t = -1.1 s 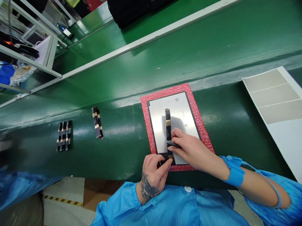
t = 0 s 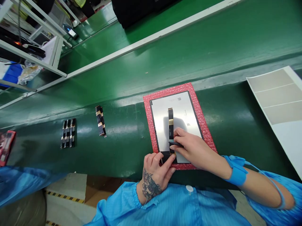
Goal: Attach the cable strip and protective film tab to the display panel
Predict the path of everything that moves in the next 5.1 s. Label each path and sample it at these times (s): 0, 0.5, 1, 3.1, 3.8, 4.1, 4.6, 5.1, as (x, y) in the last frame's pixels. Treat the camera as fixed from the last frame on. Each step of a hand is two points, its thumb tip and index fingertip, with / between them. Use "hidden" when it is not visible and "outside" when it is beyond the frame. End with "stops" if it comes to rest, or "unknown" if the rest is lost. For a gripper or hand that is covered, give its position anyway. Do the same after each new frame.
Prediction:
display panel on red bubble wrap: (176, 127) (178, 128) (173, 133) (90, 76) stops
black and gold cable strip: (171, 130) (171, 132) (170, 135) (88, 67) stops
black tweezers: (176, 143) (209, 125) (219, 157) hidden hidden (171, 91) (170, 98) (169, 97)
left hand: (170, 166)/(173, 154) (154, 162)/(159, 152) (168, 152)/(166, 147) unknown
right hand: (174, 143)/(174, 150) (200, 121)/(199, 123) (209, 149)/(201, 156) unknown

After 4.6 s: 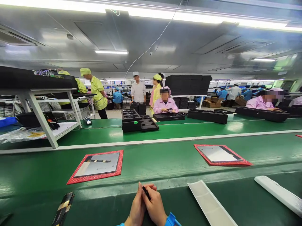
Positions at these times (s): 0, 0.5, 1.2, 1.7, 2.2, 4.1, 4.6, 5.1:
black tweezers: (146, 193) (146, 192) (150, 186) (148, 187) (146, 189) (146, 188) (145, 188) (151, 186)
left hand: (140, 183)/(150, 189) (142, 182)/(149, 191) (148, 188)/(151, 187) (149, 190)/(151, 189) (150, 189)/(151, 191) (150, 190)/(149, 192) (150, 190)/(149, 192) (148, 186)/(150, 186)
right hand: (141, 188)/(138, 195) (141, 191)/(137, 193) (146, 185)/(143, 190) unknown

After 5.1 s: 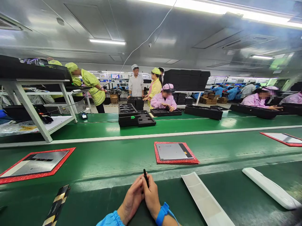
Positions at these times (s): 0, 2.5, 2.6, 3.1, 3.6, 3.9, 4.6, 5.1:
black tweezers: (146, 178) outside outside (235, 203) (235, 204) (237, 205) (238, 205) (235, 204)
display panel on red bubble wrap: (175, 153) outside outside (154, 209) stops
left hand: (143, 178)/(145, 178) (156, 187)/(158, 184) (164, 188)/(167, 185) outside/(207, 196) stops
right hand: (142, 177)/(140, 182) outside (252, 225)/outside (223, 199)/(230, 205) (225, 199)/(231, 207) (226, 201)/(232, 208) (227, 199)/(233, 207) (223, 198)/(230, 206)

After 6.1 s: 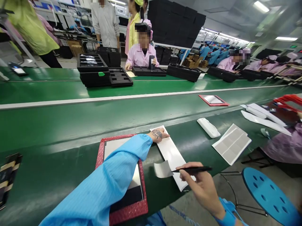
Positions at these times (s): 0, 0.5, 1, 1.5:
black tweezers: (193, 169) (171, 179) (159, 188) (159, 191)
gray protective film tab: (163, 169) (139, 180) (126, 188) (128, 194)
left hand: (163, 138)/(170, 137) (128, 171)/(120, 180) (120, 188)/(115, 192) (116, 201)/(111, 213)
right hand: (179, 169)/(180, 169) (159, 179)/(163, 176) (144, 193)/(151, 187) (147, 190)/(152, 189)

